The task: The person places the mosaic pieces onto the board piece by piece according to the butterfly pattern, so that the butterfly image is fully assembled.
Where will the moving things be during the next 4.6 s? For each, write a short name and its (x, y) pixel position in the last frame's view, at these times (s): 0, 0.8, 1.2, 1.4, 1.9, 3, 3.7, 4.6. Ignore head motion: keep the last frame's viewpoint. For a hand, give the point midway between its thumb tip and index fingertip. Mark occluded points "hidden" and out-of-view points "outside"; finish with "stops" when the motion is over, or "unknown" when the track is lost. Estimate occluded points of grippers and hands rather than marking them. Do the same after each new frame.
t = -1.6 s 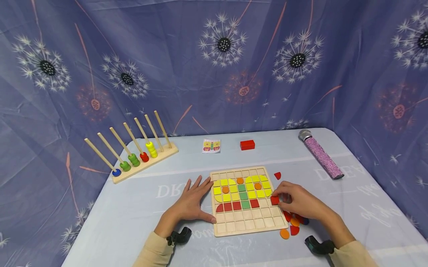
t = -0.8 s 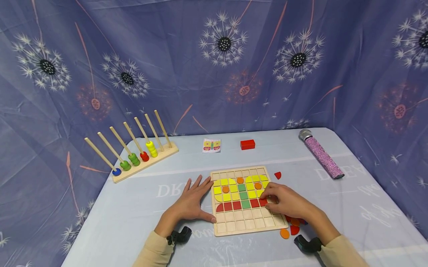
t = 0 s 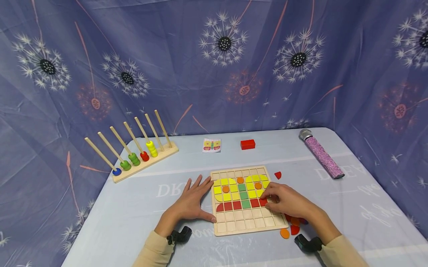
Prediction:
red quarter-circle tile: (278, 175) (278, 175) (280, 176) (281, 180) (278, 190) (272, 200) stops
right hand: (264, 205) (284, 178) (278, 179) (280, 182) (276, 194) (271, 204) (270, 204) (291, 210)

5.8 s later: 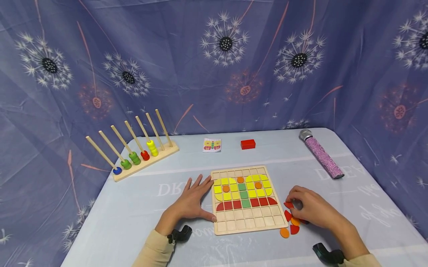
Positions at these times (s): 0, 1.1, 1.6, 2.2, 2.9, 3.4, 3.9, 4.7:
red quarter-circle tile: (289, 205) (252, 208) (233, 211) (222, 215) stops
right hand: (290, 211) (250, 213) (232, 215) (219, 219) (219, 220) (241, 217) (280, 211) (299, 221)

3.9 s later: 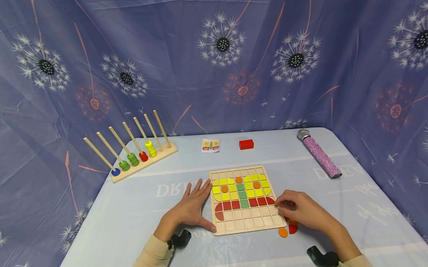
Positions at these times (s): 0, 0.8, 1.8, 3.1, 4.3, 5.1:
orange round tile: (292, 222) (292, 222) (293, 213) (236, 212) (227, 215) (228, 215)
right hand: (278, 211) (297, 220) (294, 217) (235, 216) (228, 217) (279, 209)

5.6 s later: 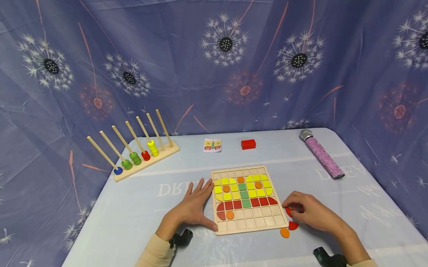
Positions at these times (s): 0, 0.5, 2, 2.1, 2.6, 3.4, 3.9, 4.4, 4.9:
red quarter-circle tile: (289, 211) (289, 210) (280, 204) (275, 204) (251, 205) (240, 213) stops
right hand: (289, 213) (288, 215) (278, 209) (273, 209) (249, 210) (236, 218) (235, 218) (248, 212) (284, 215)

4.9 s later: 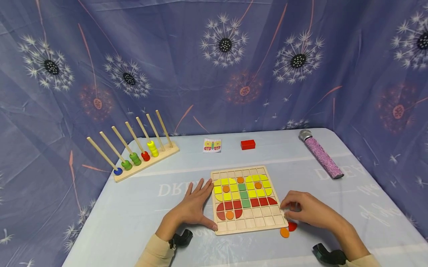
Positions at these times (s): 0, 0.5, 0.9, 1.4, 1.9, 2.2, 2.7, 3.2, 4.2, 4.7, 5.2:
blue half-circle tile: (310, 220) (310, 220) (310, 220) (310, 220) (310, 220) (310, 220) (311, 220) (292, 217) (249, 210) (249, 203) (248, 202)
right hand: (284, 215) (292, 225) (291, 225) (300, 222) (314, 224) (309, 225) (312, 226) (293, 221) (248, 213) (249, 206) (267, 209)

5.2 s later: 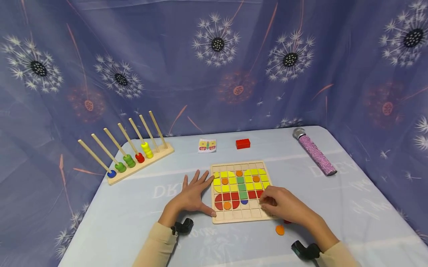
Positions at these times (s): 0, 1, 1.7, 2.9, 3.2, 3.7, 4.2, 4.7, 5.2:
red quarter-circle tile: (287, 222) (287, 220) (287, 218) (287, 216) (287, 216) (287, 212) (262, 205) (251, 205) (249, 204)
right hand: (262, 207) (288, 222) (288, 222) (290, 221) (290, 221) (289, 216) (264, 210) (252, 210) (251, 209)

